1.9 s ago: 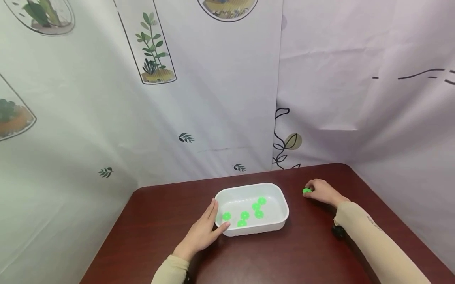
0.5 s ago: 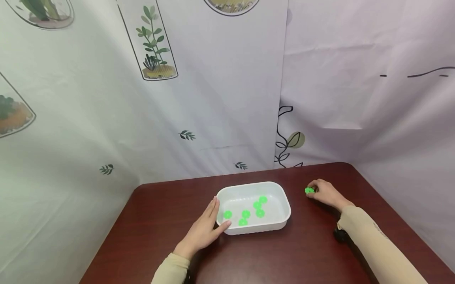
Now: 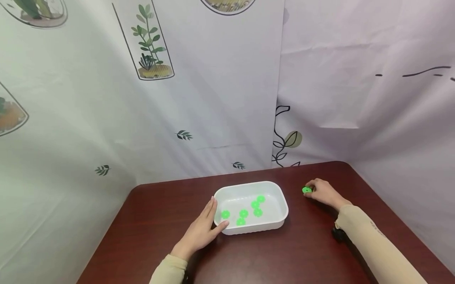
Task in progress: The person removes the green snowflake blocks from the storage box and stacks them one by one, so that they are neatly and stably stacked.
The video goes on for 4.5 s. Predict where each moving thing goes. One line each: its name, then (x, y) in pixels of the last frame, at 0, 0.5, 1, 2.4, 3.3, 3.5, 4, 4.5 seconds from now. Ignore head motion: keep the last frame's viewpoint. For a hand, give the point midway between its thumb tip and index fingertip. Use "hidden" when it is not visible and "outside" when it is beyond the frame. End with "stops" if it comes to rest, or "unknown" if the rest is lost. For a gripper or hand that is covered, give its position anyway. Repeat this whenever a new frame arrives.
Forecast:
right hand: (305, 193) (309, 190) (295, 176) (256, 191) (261, 205) (259, 205) (258, 207) (255, 201)

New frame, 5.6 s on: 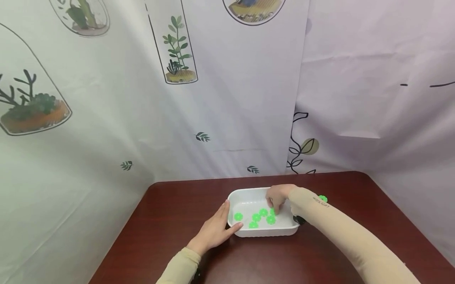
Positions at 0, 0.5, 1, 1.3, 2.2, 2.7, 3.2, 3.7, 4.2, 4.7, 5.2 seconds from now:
green snowflake block: (273, 212) (271, 208) (267, 191) (265, 182) (309, 166) (322, 176) (326, 192) (325, 196) stops
right hand: (273, 213) (269, 208) (265, 191) (264, 181) (310, 165) (324, 175) (329, 190) (328, 195) stops

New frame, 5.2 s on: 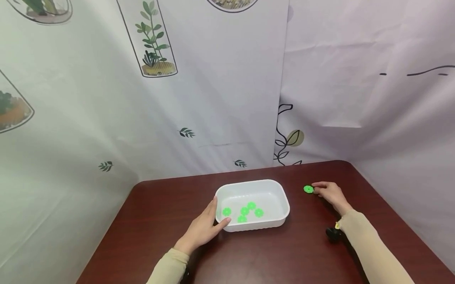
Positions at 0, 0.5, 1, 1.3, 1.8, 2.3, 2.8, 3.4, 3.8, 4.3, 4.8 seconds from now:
right hand: (313, 190) (313, 190) (306, 171) (289, 159) (261, 163) (248, 179) (242, 194) (244, 210) (249, 211) stops

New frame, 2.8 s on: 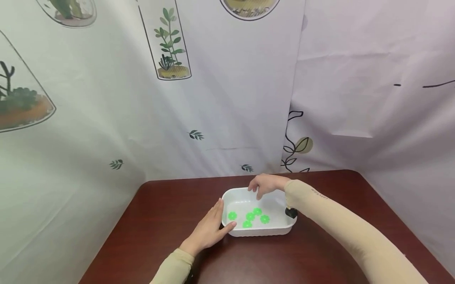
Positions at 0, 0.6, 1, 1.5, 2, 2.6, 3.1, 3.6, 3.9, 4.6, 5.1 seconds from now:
green snowflake block: (257, 211) (257, 211) (257, 211) (258, 211) (258, 209) (255, 210) (251, 192) (250, 173) (260, 166) (298, 156) (311, 167)
right hand: (250, 198) (251, 214) (256, 215) (256, 215) (256, 213) (254, 211) (247, 194) (249, 173) (259, 165) (298, 156) (312, 166)

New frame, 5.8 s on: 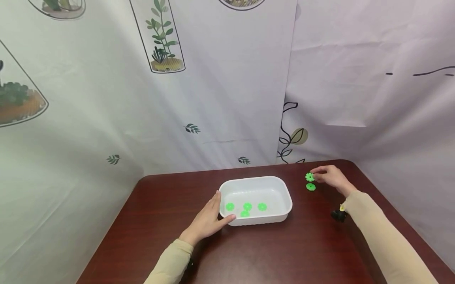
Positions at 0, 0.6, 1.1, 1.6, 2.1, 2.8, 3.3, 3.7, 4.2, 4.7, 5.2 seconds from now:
green snowflake block: (310, 177) (310, 184) (310, 185) stops
right hand: (311, 176) (311, 183) (313, 184) (308, 189) (307, 189) (308, 190) (308, 189) (307, 185) (290, 167) (267, 170) (255, 192)

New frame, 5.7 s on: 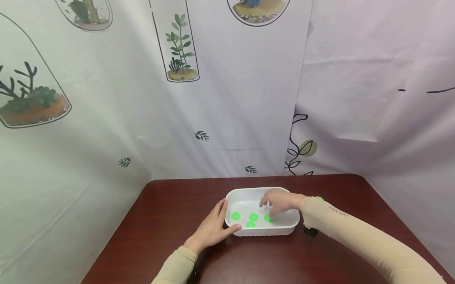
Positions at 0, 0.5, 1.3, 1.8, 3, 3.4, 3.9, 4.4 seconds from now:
green snowflake block: (268, 218) (267, 218) (267, 222) (266, 223) (266, 208) (267, 195) (279, 181) (300, 171)
right hand: (264, 216) (264, 225) (265, 228) (264, 228) (263, 211) (265, 196) (280, 181) (301, 171)

